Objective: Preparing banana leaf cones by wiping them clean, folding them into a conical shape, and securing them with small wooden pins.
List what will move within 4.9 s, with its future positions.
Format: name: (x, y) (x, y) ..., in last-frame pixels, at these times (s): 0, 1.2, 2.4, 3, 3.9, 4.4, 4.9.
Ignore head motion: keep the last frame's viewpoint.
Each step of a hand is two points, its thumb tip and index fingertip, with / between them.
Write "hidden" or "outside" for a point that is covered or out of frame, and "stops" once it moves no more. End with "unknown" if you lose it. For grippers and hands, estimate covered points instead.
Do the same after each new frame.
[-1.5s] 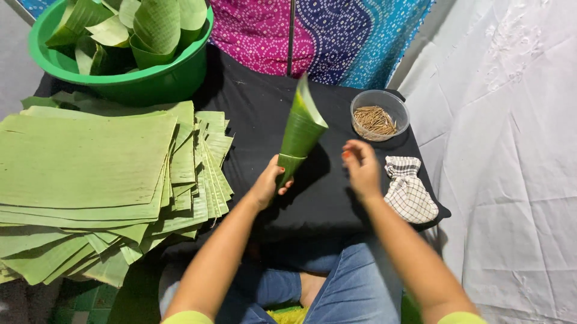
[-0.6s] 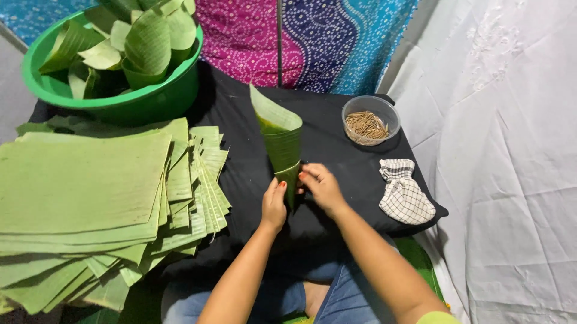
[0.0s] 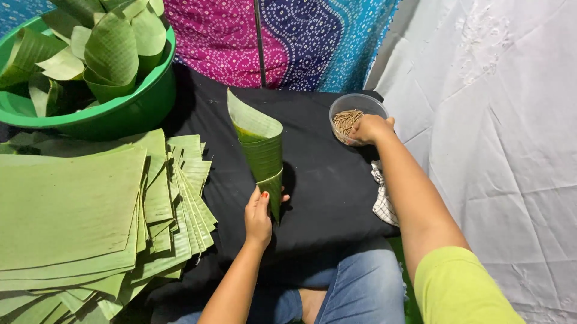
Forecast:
rolled banana leaf cone: (262, 155) (265, 149) (267, 151) (265, 150) (266, 150) (273, 150) (272, 150)
small wooden pin: hidden (279, 182) (278, 183) (291, 180) (278, 181) (279, 180) (283, 178)
right hand: (352, 137)/(353, 136) (293, 185)/(284, 185) (291, 184)/(285, 186) (294, 179)/(293, 176) (281, 184)/(287, 186) (285, 184)/(286, 184) (290, 175)/(288, 176)

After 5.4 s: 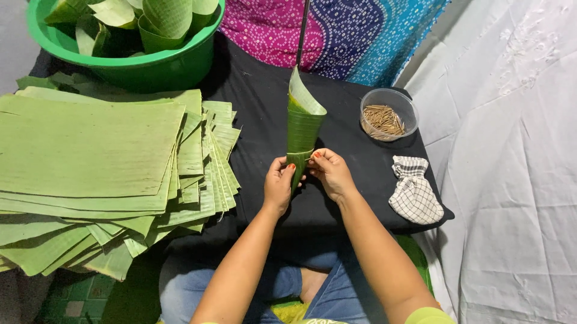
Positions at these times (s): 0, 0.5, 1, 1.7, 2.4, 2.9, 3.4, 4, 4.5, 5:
rolled banana leaf cone: (303, 130) (300, 130) (302, 132) (299, 131) (298, 131) (299, 129) (313, 162) (325, 202) (319, 154) (313, 140)
left hand: (292, 165)/(293, 160) (291, 164)/(291, 159) (292, 164)/(291, 160) (292, 165)/(291, 161) (289, 164)/(287, 156) (306, 183)/(298, 159) (316, 183)/(310, 164) (321, 186)/(317, 170) (309, 181)/(306, 167) (311, 182)/(308, 176)
right hand: (315, 154)/(313, 157) (312, 152)/(311, 156) (312, 152)/(312, 157) (308, 155)/(309, 159) (305, 156)/(307, 158) (303, 162)/(314, 147) (308, 195)/(317, 164) (321, 212)/(334, 175) (321, 186)/(327, 170) (332, 177)/(323, 168)

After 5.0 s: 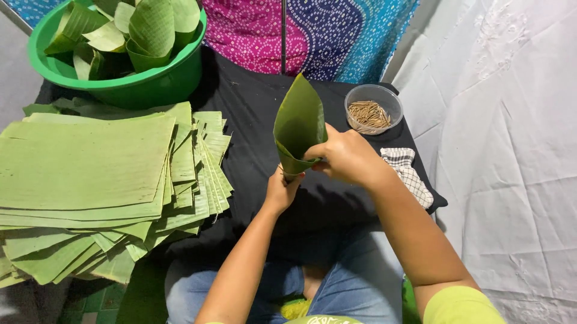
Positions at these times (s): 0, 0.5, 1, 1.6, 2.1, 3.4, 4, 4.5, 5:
rolled banana leaf cone: (298, 135) (314, 117) (307, 117) (298, 150) (315, 193) outside (111, 14) (150, 39) (152, 34)
left hand: (301, 176)/(297, 170) (301, 178)/(299, 177) (299, 174)/(299, 174) (306, 186)/(302, 173) (311, 188)/(303, 163) (136, 68)/(105, 18) (107, 49)/(97, 19) (139, 55)/(141, 65) (150, 48)/(131, 38)
right hand: (317, 167)/(307, 160) (332, 150)/(325, 131) (304, 167)/(305, 150) (292, 178)/(302, 164) (296, 176)/(305, 168) (136, 61)/(135, 8) (120, 56)/outside (151, 90)/(156, 56) (173, 83)/(175, 70)

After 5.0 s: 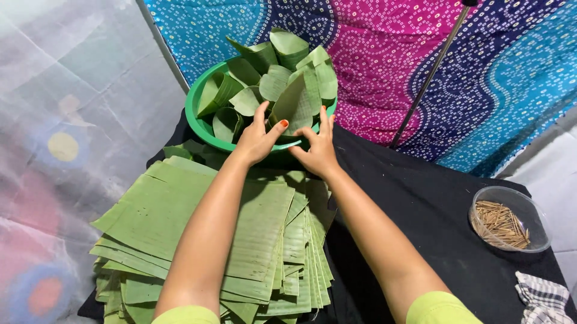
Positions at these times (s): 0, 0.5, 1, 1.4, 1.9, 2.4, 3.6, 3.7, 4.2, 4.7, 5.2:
flat rectangular banana leaf: (200, 220) (200, 220) (200, 220) (200, 220) (200, 220) (200, 220) (196, 194) (198, 193) (224, 205) (386, 263) (408, 273)
left hand: (287, 121)/(267, 104) (297, 132)/(276, 111) (329, 150)/(302, 120) (390, 310)/(381, 277) (392, 313)/(382, 280) (299, 283)/(304, 281) (129, 202)/(109, 210) (135, 202)/(116, 209) (163, 238)/(165, 235) (334, 294)/(331, 291) (331, 286)/(330, 274)
right hand: (290, 147)/(295, 136) (312, 161)/(323, 127) (463, 280)/(458, 270) (446, 293)/(443, 287) (454, 297)/(451, 292) (454, 292)/(451, 287) (248, 257)/(250, 240) (249, 257)/(251, 239) (294, 230)/(303, 228) (476, 293)/(488, 286) (537, 312)/(539, 298)

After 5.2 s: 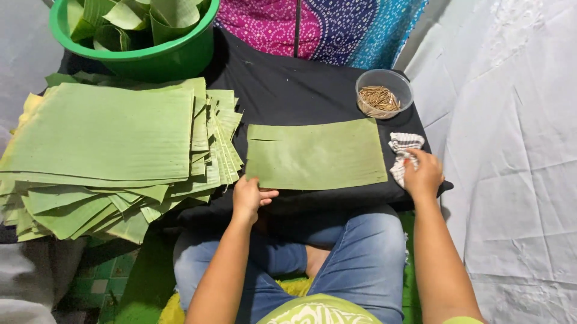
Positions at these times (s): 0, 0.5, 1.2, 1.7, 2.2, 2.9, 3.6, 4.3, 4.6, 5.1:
white checkered cloth: (406, 155) (265, 166) (369, 148) (308, 156) (351, 145) (339, 137) (380, 152) (362, 154) (313, 141) (352, 129)
left hand: (254, 179)/(255, 175) (259, 178)/(265, 184) (260, 190)/(265, 191) (263, 187)/(265, 190) (269, 180)/(261, 158) (272, 182)/(255, 146) stops
right hand: (407, 162)/(408, 152) (275, 174)/(263, 164) (372, 152)/(373, 149) (312, 161)/(309, 151) (353, 148)/(352, 144) (345, 143)/(341, 138) (383, 155)/(381, 151) (365, 158)/(363, 154) (317, 144)/(313, 141) (357, 133)/(353, 130)

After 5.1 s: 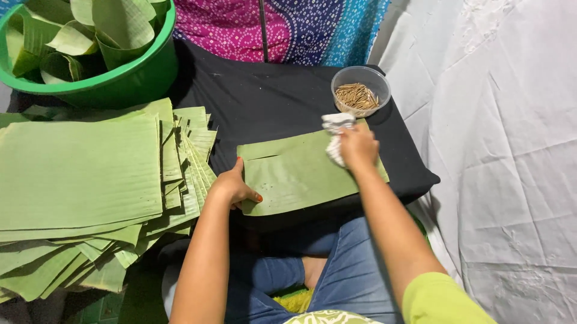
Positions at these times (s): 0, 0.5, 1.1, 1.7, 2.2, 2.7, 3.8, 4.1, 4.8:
white checkered cloth: (338, 135) (322, 170) (299, 185) (372, 168) (414, 160) (414, 160) (419, 141) (300, 169) (375, 164)
left hand: (260, 201)/(239, 164) (262, 199)/(241, 163) (263, 200)/(243, 164) (264, 202)/(240, 162) (254, 216)/(264, 205) (235, 187)/(239, 181) (242, 175)/(244, 166) (258, 188)/(252, 171) (261, 196)/(252, 181)
right hand: (344, 136)/(340, 134) (330, 175)/(324, 170) (307, 184)/(300, 179) (376, 168)/(371, 161) (391, 182)/(372, 165) (391, 170)/(387, 171) (420, 144)/(421, 134) (310, 171)/(303, 167) (378, 165)/(378, 159)

